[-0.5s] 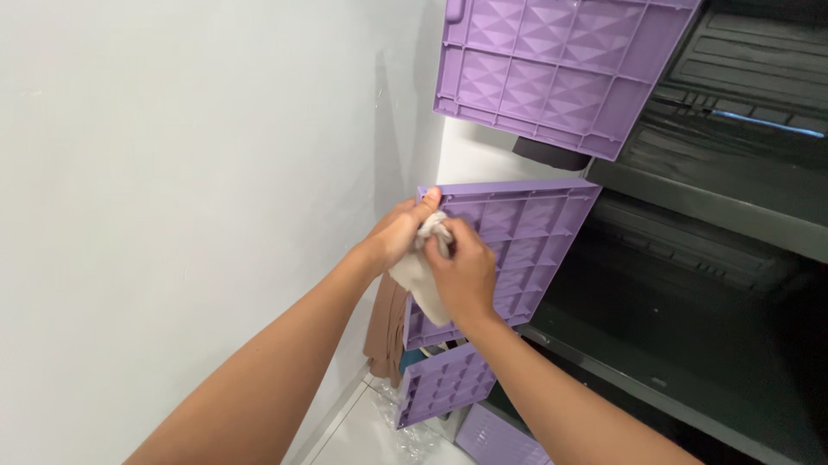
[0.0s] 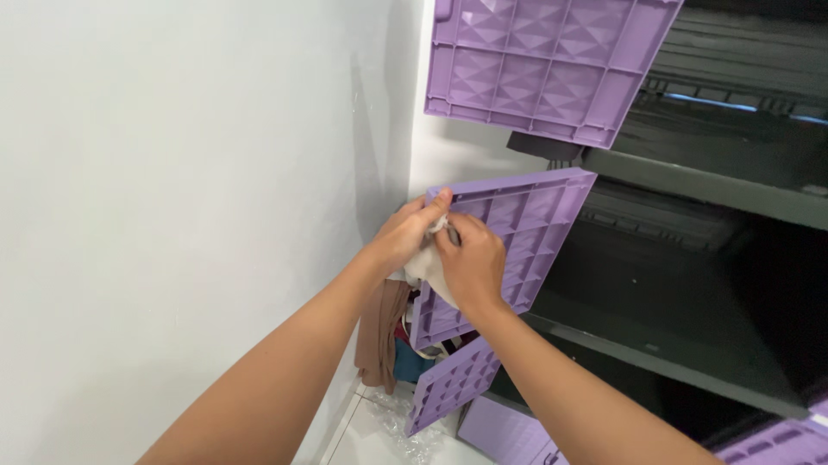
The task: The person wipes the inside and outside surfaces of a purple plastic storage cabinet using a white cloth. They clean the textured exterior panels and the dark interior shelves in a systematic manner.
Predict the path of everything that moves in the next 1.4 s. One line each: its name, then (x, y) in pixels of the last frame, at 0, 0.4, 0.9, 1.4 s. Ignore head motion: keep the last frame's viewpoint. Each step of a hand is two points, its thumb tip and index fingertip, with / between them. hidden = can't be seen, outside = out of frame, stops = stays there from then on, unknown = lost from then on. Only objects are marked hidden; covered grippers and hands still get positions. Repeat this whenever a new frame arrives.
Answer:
white cloth: (430, 262) (463, 280) (495, 253) (497, 259)
left hand: (444, 190)/(447, 209) (446, 188)/(440, 200) (441, 186)/(436, 198) (434, 179)/(428, 207)
right hand: (437, 235)/(440, 223) (486, 250)/(494, 247) (505, 228)/(511, 220) (517, 234)/(524, 223)

